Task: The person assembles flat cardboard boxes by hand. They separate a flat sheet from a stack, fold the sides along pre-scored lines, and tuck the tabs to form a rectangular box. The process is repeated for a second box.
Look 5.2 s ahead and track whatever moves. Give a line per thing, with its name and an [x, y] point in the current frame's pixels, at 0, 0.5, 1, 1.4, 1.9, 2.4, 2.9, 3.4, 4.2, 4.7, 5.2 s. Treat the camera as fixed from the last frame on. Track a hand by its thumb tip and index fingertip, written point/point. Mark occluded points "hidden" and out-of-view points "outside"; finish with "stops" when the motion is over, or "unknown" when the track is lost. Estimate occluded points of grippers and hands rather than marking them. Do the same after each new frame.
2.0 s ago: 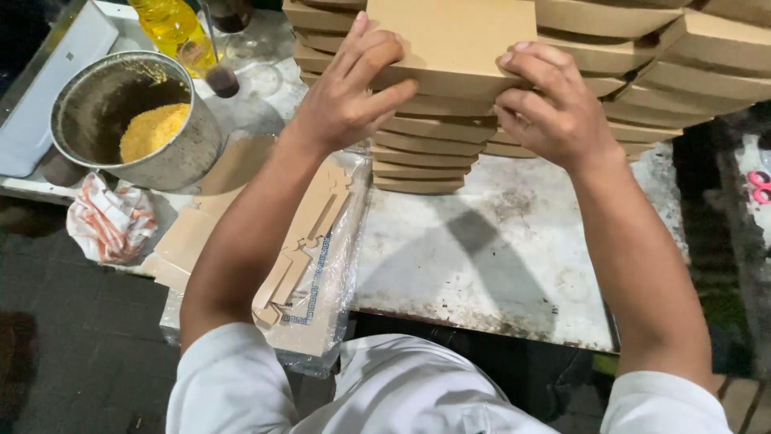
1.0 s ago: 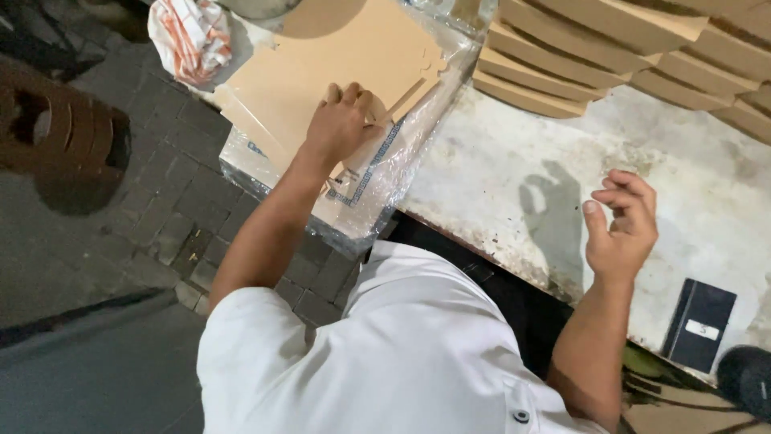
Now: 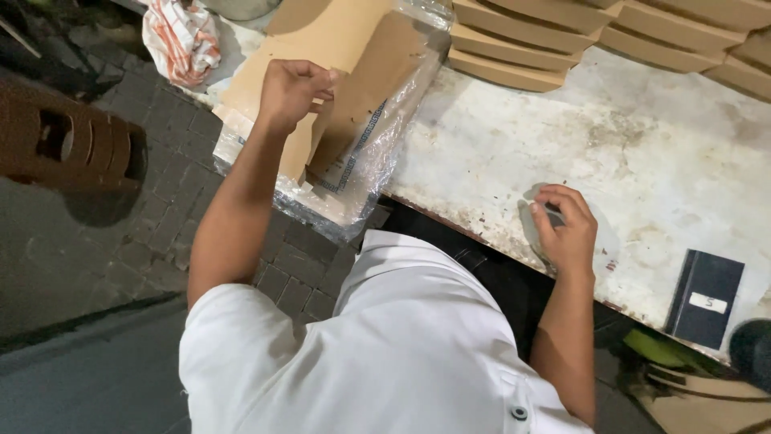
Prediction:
flat die-cut cardboard box sheet: [307, 60] [455, 127] [640, 209] [641, 206] [638, 195] [629, 196] [634, 197] [618, 196] [600, 169] stops
stack of flat cardboard box sheets: [343, 78] [343, 78] [343, 78] [343, 78] [343, 78] [343, 78] [343, 78] [343, 78] [300, 90] [278, 88] [297, 95]
left hand: [340, 69]/[332, 87] [490, 239]/[484, 239] [552, 196]/[554, 160] [545, 201]/[537, 155] [518, 202]/[539, 183] [544, 211]/[560, 198] [518, 222]/[567, 188] [496, 187]/[504, 153] [295, 109]/[280, 118] [281, 112]/[304, 79] [315, 152]/[287, 121]
right hand: [535, 203]/[537, 198] [522, 267]/[526, 231] [636, 283]/[671, 279] [642, 289]/[661, 283] [624, 303]/[663, 290] [587, 279]/[620, 256] [578, 285]/[637, 249] [576, 277]/[638, 252] [465, 230]/[480, 203] [341, 144]/[336, 121] [342, 125]/[338, 133]

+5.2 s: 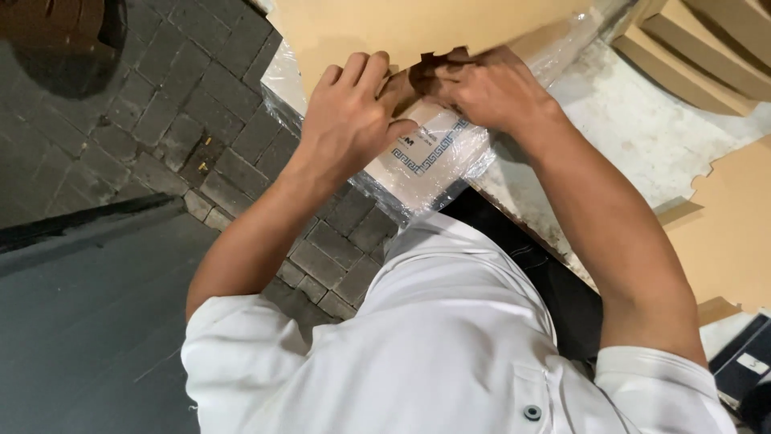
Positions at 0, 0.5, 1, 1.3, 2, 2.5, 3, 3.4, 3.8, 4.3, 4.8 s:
stack of flat cardboard box sheets: [392, 30] [378, 28] [389, 32] [390, 31] [382, 30] [373, 26] [367, 22] [382, 22] [366, 13] [364, 15] [379, 21]
left hand: [416, 133]/[392, 85] [388, 67]/[377, 70] [387, 94]/[391, 82] [403, 92]/[385, 86] [386, 91]/[394, 81] [382, 78]/[374, 79] [373, 76]/[373, 61] [419, 126]/[386, 98] [379, 65]/[371, 66] [358, 63]/[360, 54] [421, 132]/[380, 96]
right hand: [445, 92]/[432, 96] [428, 119]/[417, 91] [436, 96]/[435, 100] [413, 99]/[426, 85] [446, 95]/[447, 95] [420, 110]/[441, 100] [433, 107]/[436, 94] [440, 80]/[446, 89] [437, 105]/[443, 105] [434, 89]/[440, 90] [431, 77]/[455, 82]

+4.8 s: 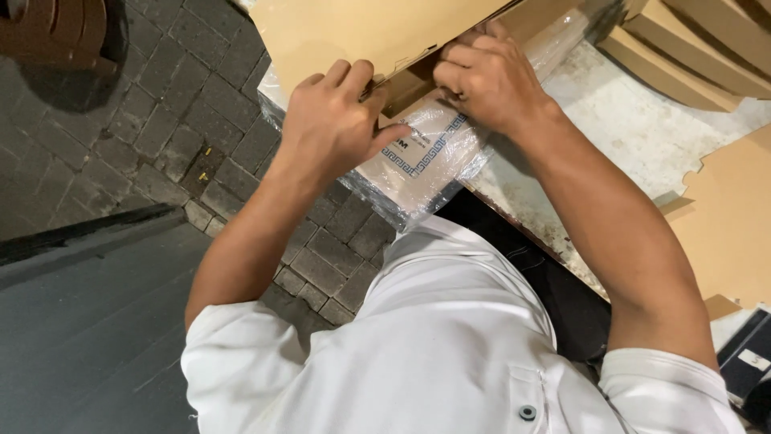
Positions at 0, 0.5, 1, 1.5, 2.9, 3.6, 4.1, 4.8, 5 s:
stack of flat cardboard box sheets: [373, 29] [368, 22] [369, 20] [384, 27] [374, 27] [360, 1] [366, 19] [350, 12] [352, 12]
left hand: [416, 134]/[375, 100] [387, 75]/[368, 83] [328, 74]/[378, 62] [420, 145]/[363, 114] [403, 129]/[371, 88] [312, 83]/[353, 59] [398, 127]/[363, 85] [345, 76]/[374, 49] [338, 86]/[344, 78]
right hand: [425, 81]/[448, 85] [425, 110]/[436, 109] [426, 111]/[437, 101] [419, 102]/[439, 86] [403, 95]/[437, 83] [419, 109]/[410, 104] [404, 75]/[434, 72] [412, 104]/[402, 98] [418, 96]/[446, 105]

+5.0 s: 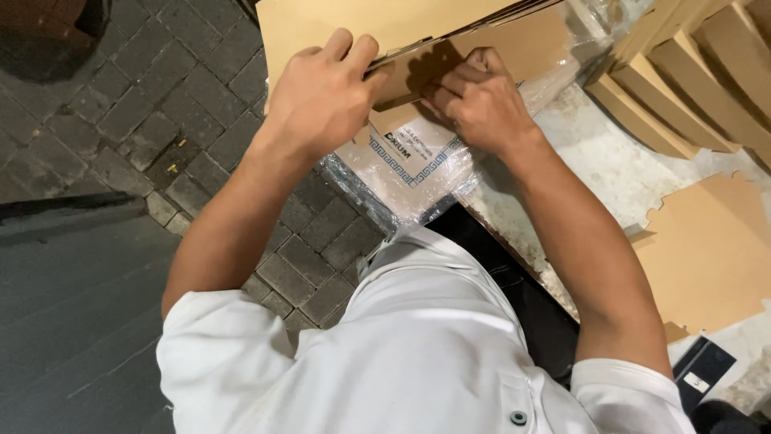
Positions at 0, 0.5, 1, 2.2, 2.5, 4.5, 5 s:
flat die-cut cardboard box sheet: [699, 257] [699, 257] [699, 257] [699, 257] [699, 257] [701, 294] [706, 278]
stack of flat cardboard box sheets: [385, 22] [407, 31] [359, 23] [351, 22] [389, 29] [599, 97] [599, 97]
left hand: [364, 86]/[371, 80] [375, 86]/[374, 101] [362, 57]/[369, 58] [362, 60]/[366, 51] [393, 94]/[375, 81] [570, 326]/[596, 318] [581, 312]/[596, 303]
right hand: [431, 110]/[455, 123] [420, 98]/[455, 97] [418, 120]/[412, 102] [420, 123]/[410, 100] [431, 94]/[433, 88] unknown

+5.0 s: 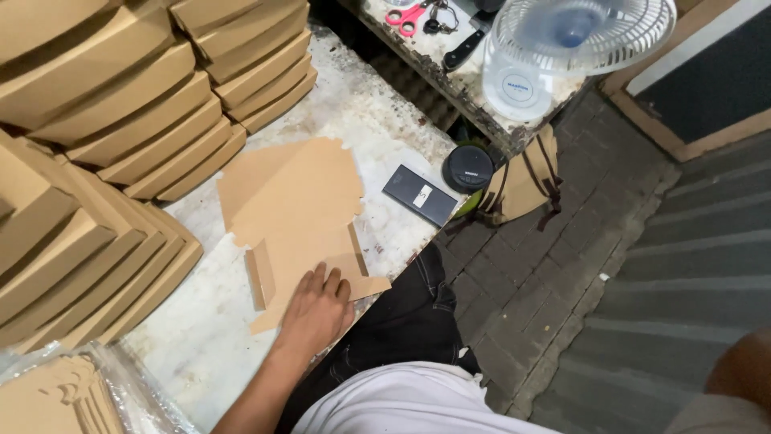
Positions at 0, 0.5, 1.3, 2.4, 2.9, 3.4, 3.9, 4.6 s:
flat die-cut cardboard box sheet: [299, 223] [295, 216] [304, 227] [303, 221] [305, 218] [302, 225] [302, 225] [300, 242]
left hand: [352, 301]/[346, 283] [341, 287]/[340, 277] [291, 320]/[261, 314] [302, 315]/[302, 304] [300, 325]/[304, 305] [284, 312]/[274, 300] [259, 258]/[242, 251] [282, 291]/[258, 277]

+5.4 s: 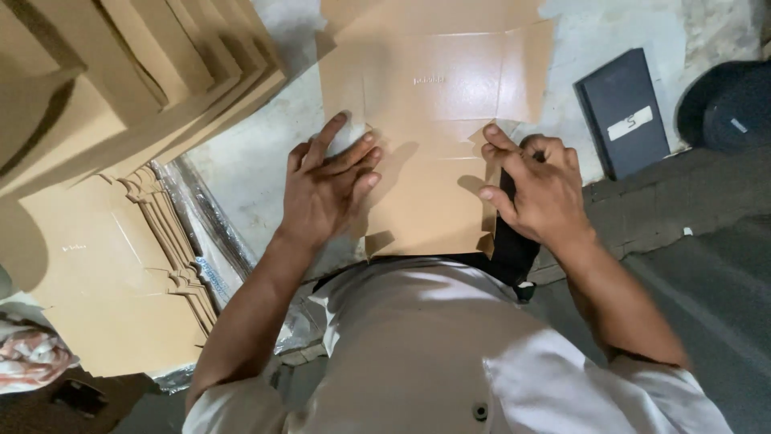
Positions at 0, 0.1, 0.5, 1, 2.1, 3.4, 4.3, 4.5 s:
flat die-cut cardboard box sheet: [431, 118] [432, 118] [426, 151] [430, 156] [416, 129] [420, 136] [420, 160] [427, 171]
left hand: [376, 174]/[379, 156] [372, 167]/[377, 156] [332, 156]/[325, 133] [335, 153]/[311, 128] [335, 145]/[323, 121] [472, 117]/[487, 37] [372, 155]/[317, 120] [367, 166]/[320, 130]
right hand: [477, 192]/[487, 150] [479, 190]/[489, 151] [551, 146]/[569, 127] [537, 136]/[567, 109] [477, 107]/[482, 71] [509, 145]/[517, 92] [371, 108]/[326, 79] [371, 126]/[296, 107]

